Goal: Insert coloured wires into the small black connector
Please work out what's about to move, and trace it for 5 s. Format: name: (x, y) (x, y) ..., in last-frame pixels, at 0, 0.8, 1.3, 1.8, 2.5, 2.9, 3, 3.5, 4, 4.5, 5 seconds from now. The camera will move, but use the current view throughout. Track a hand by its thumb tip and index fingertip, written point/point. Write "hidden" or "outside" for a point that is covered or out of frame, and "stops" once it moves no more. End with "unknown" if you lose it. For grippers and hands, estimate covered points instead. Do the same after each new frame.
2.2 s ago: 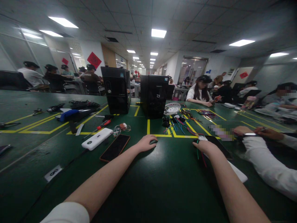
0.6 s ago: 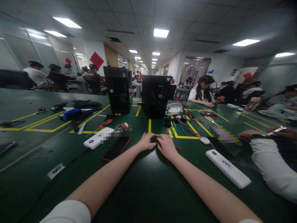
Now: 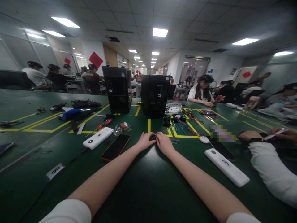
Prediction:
left hand: (156, 141)/(156, 136) (154, 138)/(153, 133) (151, 137)/(151, 131) (152, 137)/(151, 132) (152, 138)/(152, 133) (152, 139)/(152, 134) (153, 139)/(152, 134) (154, 140)/(153, 135) (153, 139)/(153, 134) stops
right hand: (157, 138)/(155, 138) (156, 135)/(155, 135) (154, 139)/(153, 137) (157, 133)/(156, 134) (159, 133)/(157, 134) (152, 144)/(152, 142) (154, 140)/(154, 137) (156, 134)/(155, 135) (158, 129)/(157, 129) (154, 146)/(153, 143) (160, 149)/(158, 147)

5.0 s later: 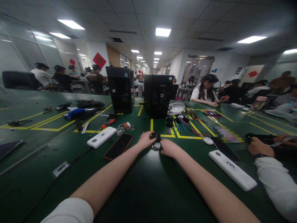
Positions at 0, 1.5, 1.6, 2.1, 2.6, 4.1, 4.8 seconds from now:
small black connector with coloured wires: (154, 136) (180, 139) (182, 140) (199, 144) hidden (152, 135) (154, 135)
left hand: (156, 139)/(155, 132) (157, 141)/(157, 130) (157, 141)/(157, 131) (157, 141)/(157, 130) (155, 138)/(153, 134) (154, 138)/(154, 132) (151, 135)/(155, 132)
right hand: (162, 149)/(161, 148) (181, 142)/(183, 139) (184, 142)/(186, 140) (200, 144)/(204, 144) unknown

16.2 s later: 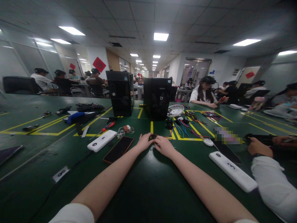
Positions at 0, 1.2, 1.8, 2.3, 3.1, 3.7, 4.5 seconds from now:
right hand: (156, 143)/(154, 143) (156, 134)/(155, 136) (157, 135)/(156, 136) (157, 135)/(156, 136) (157, 138)/(155, 138) (158, 144)/(156, 144) (160, 147)/(158, 146)

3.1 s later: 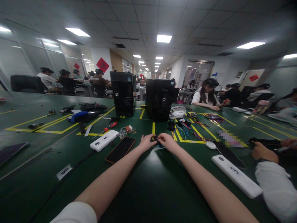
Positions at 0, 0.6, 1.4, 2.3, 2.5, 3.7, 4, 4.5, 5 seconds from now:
small black connector with coloured wires: (154, 139) (154, 140) (156, 139) (196, 144) (199, 146) (200, 149) stops
right hand: (159, 139)/(157, 140) (160, 146)/(158, 145) (162, 148)/(160, 147) (194, 146)/(198, 145) (197, 146)/(202, 146) (205, 144)/(202, 143) (204, 144)/(200, 143) (201, 145)/(200, 148) (210, 143)/(207, 141)

